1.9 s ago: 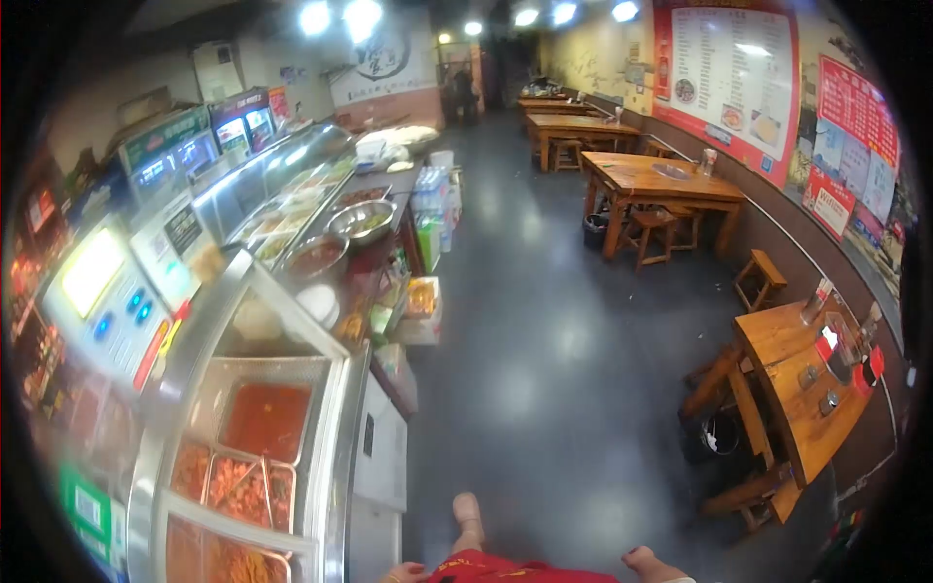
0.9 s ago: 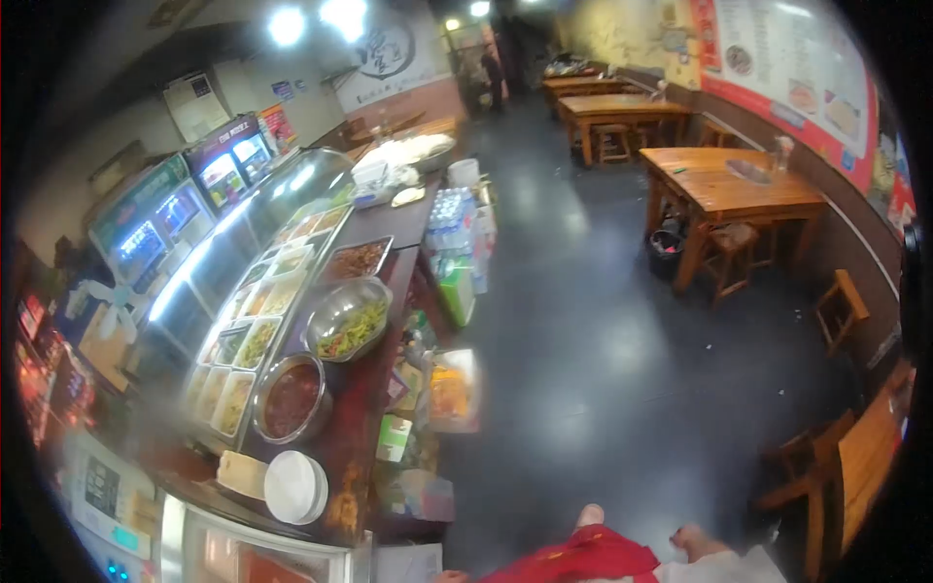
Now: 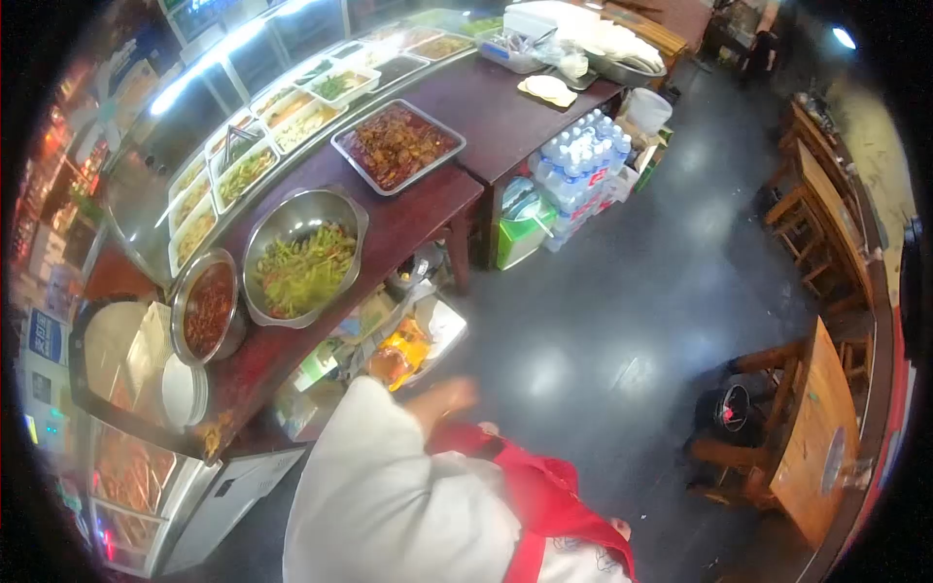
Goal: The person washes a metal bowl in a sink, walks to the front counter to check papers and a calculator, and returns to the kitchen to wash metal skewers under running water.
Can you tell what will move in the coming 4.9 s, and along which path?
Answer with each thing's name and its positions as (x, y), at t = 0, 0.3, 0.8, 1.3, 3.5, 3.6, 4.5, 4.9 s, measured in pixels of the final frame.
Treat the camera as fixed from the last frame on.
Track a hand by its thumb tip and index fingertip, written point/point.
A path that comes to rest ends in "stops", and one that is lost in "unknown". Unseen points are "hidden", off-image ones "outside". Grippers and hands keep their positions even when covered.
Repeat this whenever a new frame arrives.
left hand: (473, 398)/(468, 394) (586, 315)/(580, 312) (620, 287)/(612, 295) (702, 154)/(695, 154) (736, 91)/(734, 92) (742, 84)/(740, 85) unknown
right hand: (614, 513)/(613, 515) (684, 456)/(683, 458) (747, 280)/(745, 283) (773, 284)/(772, 289) (782, 126)/(784, 133) (784, 133)/(786, 138) unknown

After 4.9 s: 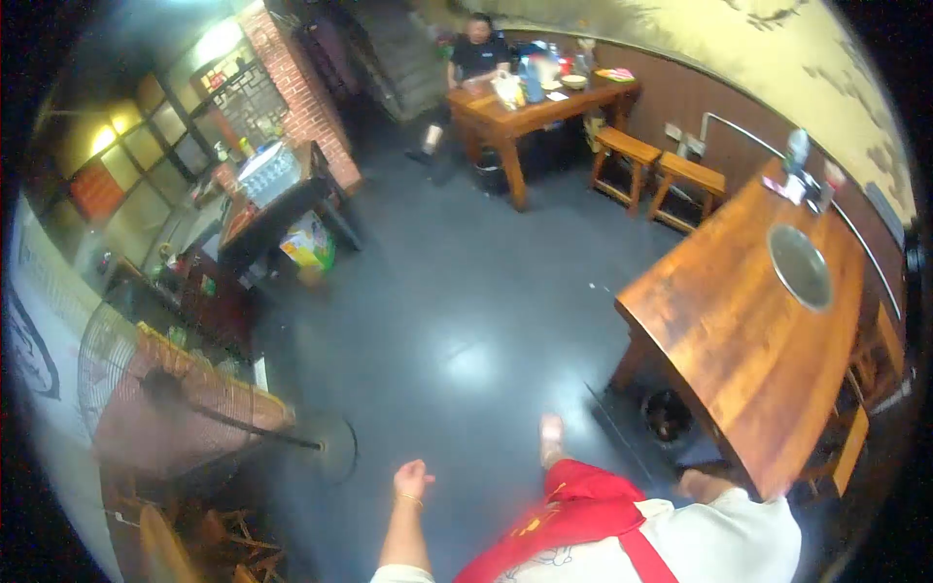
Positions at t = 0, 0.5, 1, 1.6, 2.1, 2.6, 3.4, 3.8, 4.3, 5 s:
left hand: (428, 470)/(425, 466) (440, 409)/(438, 415) (368, 257)/(368, 262) (371, 165)/(375, 171) (353, 169)/(353, 174) (344, 141)/(345, 145) (325, 132)/(324, 137) (318, 128)/(317, 132) (280, 144)/(279, 147) (266, 156)/(266, 158)
right hand: (671, 480)/(681, 479) (507, 257)/(511, 258) (508, 224)/(513, 227) (434, 135)/(438, 136) (421, 133)/(424, 134) (425, 113)/(428, 114) (365, 108)/(367, 109) (326, 122)/(327, 123) (301, 134)/(303, 134) (299, 140)/(301, 140)

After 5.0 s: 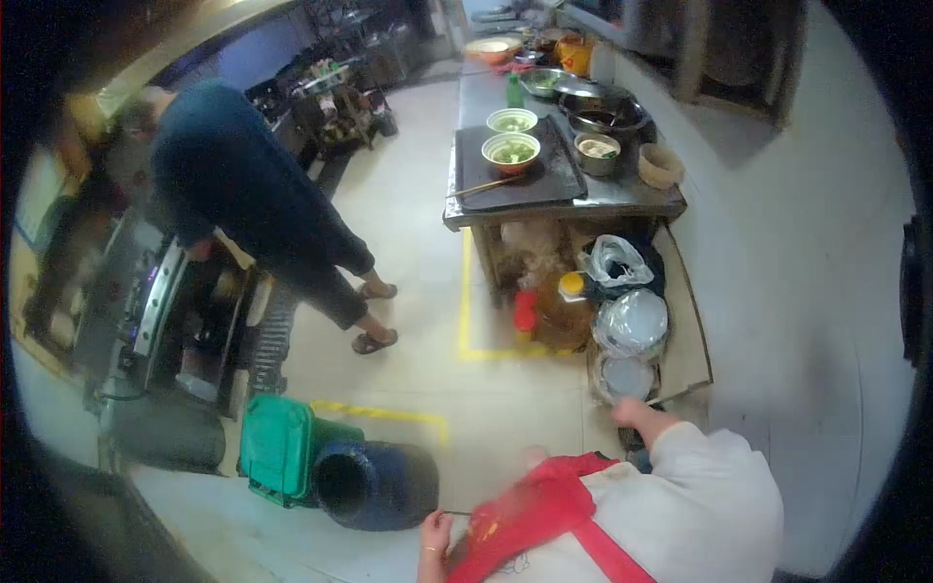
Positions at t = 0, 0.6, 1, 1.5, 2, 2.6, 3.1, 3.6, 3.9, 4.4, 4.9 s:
left hand: (448, 517)/(442, 511) (336, 392)/(339, 387) (361, 108)/(367, 106) (348, 59)/(354, 54) (377, 39)/(377, 36) (376, 52)/(376, 54) (395, 36)/(397, 36) outside outside outside (469, 4)/(470, 4)
right hand: (611, 418)/(618, 416) (406, 265)/(409, 261) (370, 140)/(378, 139) (346, 87)/(344, 95) (360, 69)/(360, 74) (391, 55)/(390, 58) (425, 38)/(428, 39) (456, 26)/(459, 25) (466, 23)/(469, 21) (470, 26)/(475, 22) (479, 22)/(483, 21)

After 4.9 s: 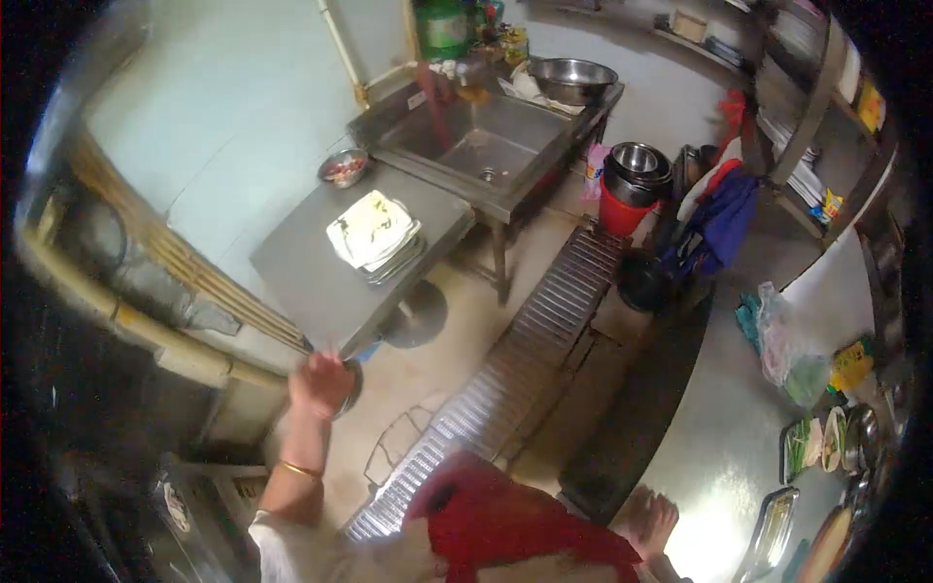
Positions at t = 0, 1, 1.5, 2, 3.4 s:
gray scrubbing cloth: hidden (473, 143) (473, 143) (473, 143) (469, 122)
left hand: (309, 351)/(321, 351) (459, 136)/(443, 140) (486, 122)/(475, 128) (445, 95)/(445, 94) (459, 73)/(448, 65)
right hand: (638, 519)/(654, 501) (559, 140)/(557, 132) (459, 62)/(455, 53) (453, 75)/(448, 71) (468, 121)/(465, 122)

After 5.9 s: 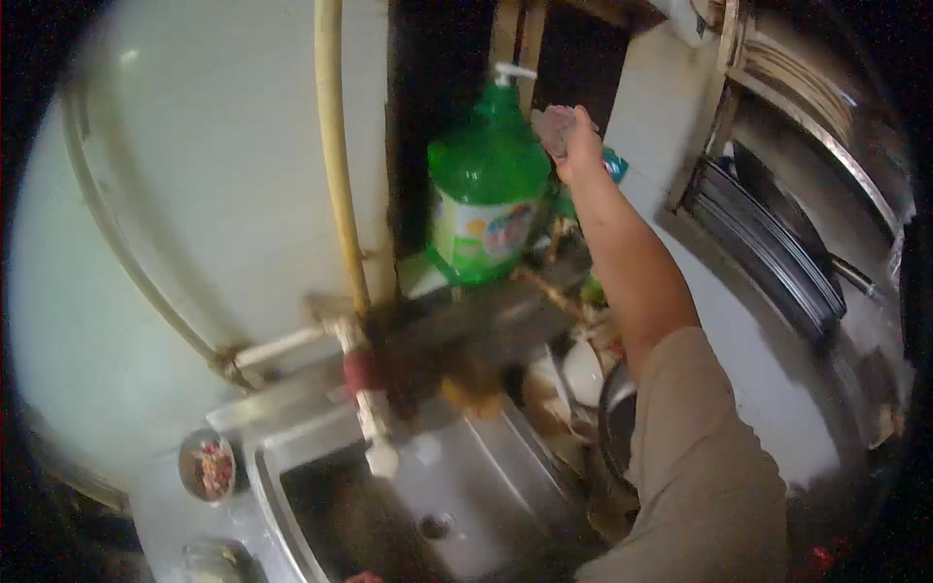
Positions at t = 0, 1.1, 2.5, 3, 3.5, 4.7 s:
bunch of metal skewers: hidden (384, 529) (406, 530) (380, 518) (401, 507) (424, 513)
gray scrubbing cloth: (554, 131) (474, 533) (391, 489) (438, 504) (391, 495) (425, 504)
left hand: outside (411, 558)/(390, 562) (425, 556)/(427, 556) (398, 548)/(405, 551) (413, 521)/(427, 531) (423, 523)/(445, 531)
right hand: (580, 123)/(561, 120) (483, 512)/(464, 519) (395, 474)/(394, 475) (441, 497)/(431, 494) (399, 491)/(393, 492) (417, 503)/(414, 502)

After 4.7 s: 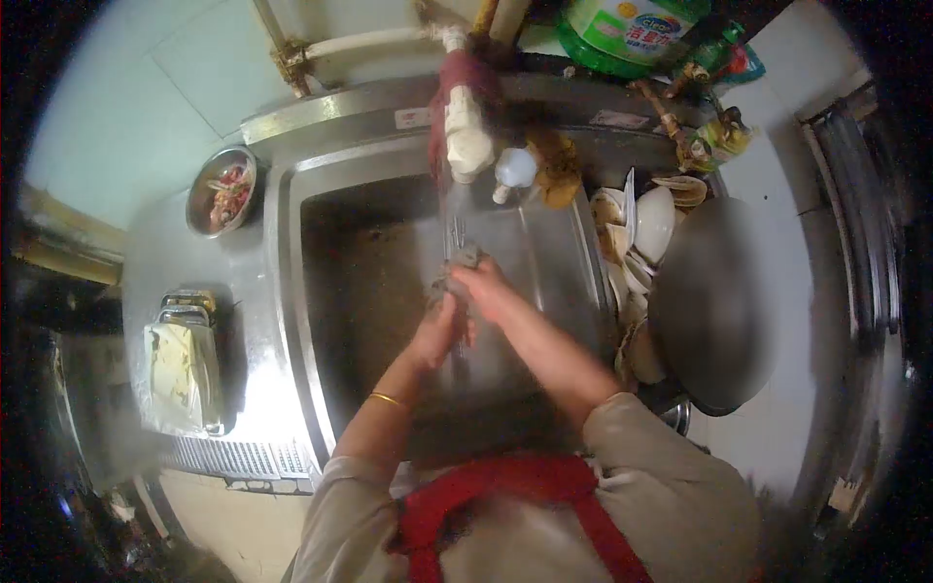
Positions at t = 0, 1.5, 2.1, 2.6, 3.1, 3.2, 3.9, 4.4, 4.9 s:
bunch of metal skewers: (456, 277) (427, 297) (385, 305) (392, 302) (432, 259) (441, 267) (449, 277) (423, 287) (414, 279)
gray scrubbing cloth: (458, 271) (435, 306) (512, 89) outside (533, 220) (489, 253) (441, 265) (431, 237) (484, 246)
dark red rag: (455, 85) (455, 85) (455, 85) (443, 1) (439, 76) stops
left hand: (450, 291)/(468, 311) (438, 341)/(444, 345) (404, 348)/(407, 357) (409, 350)/(414, 357) (447, 305)/(453, 305) (457, 289)/(462, 298) (455, 297)/(458, 309) (434, 323)/(433, 334) (426, 316)/(428, 325)
right hand: (451, 264)/(447, 263) (430, 307)/(427, 300) (503, 117)/(510, 81) outside (547, 191)/(534, 192) (513, 237)/(494, 234) (447, 264)/(440, 259) (438, 226)/(429, 225) (488, 238)/(475, 232)

